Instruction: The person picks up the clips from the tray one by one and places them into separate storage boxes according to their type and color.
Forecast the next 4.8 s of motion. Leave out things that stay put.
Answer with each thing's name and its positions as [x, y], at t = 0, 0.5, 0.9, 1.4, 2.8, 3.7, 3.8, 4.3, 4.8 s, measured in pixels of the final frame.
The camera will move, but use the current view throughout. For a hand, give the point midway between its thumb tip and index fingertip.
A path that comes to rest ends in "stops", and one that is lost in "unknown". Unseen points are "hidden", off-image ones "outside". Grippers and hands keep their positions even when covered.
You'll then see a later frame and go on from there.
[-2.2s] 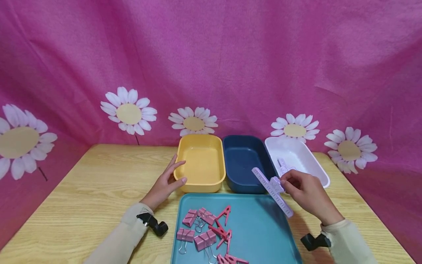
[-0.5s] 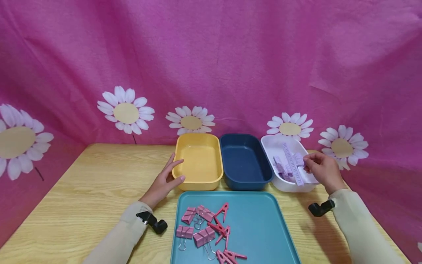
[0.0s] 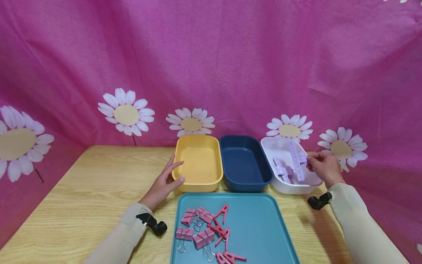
long lavender bag clip: [298, 160] [299, 161] [300, 164] [301, 168] [299, 174] stops
right hand: [306, 156] [307, 158] [307, 161] [307, 163] [303, 170] [304, 167] [305, 167] [303, 163] [296, 161]

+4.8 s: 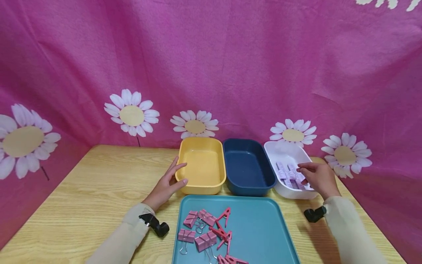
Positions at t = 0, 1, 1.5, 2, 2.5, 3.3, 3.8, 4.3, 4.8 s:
right hand: [299, 166] [272, 170] [261, 177] [247, 188] [235, 202] [222, 221] [220, 229] stops

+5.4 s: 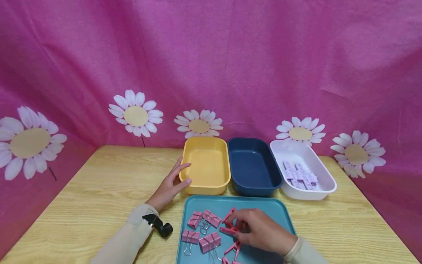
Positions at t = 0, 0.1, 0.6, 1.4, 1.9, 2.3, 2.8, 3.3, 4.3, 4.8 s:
red clothespin: [230, 231] [231, 230] [232, 224] [234, 214] [237, 208] [238, 201] [242, 189] [248, 177] [261, 168] [269, 166]
right hand: [231, 226] [232, 225] [235, 221] [237, 213] [241, 207] [244, 199] [247, 189] [252, 179] [263, 169] [270, 168]

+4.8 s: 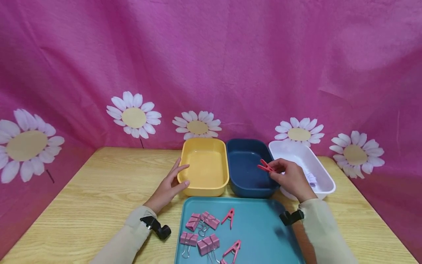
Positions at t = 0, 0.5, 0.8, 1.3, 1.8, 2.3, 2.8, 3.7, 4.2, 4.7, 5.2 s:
red clothespin: [266, 167] [270, 167] [273, 168] [272, 169] [264, 176] [257, 183] stops

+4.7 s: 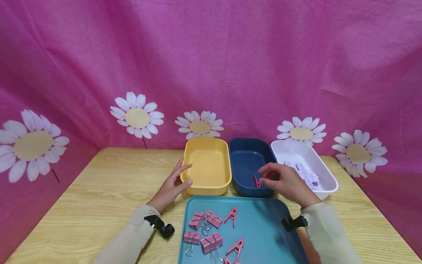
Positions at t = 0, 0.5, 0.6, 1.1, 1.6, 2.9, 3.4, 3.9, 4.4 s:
right hand: [260, 176] [249, 183] [247, 185] [239, 196] [235, 203] [233, 211] [236, 213] stops

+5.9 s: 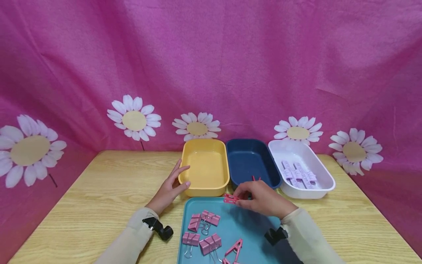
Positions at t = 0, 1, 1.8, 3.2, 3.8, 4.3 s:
red clothespin: [233, 199] [240, 183] [246, 179] [254, 177] stops
right hand: [236, 199] [243, 183] [248, 180] [257, 177] stops

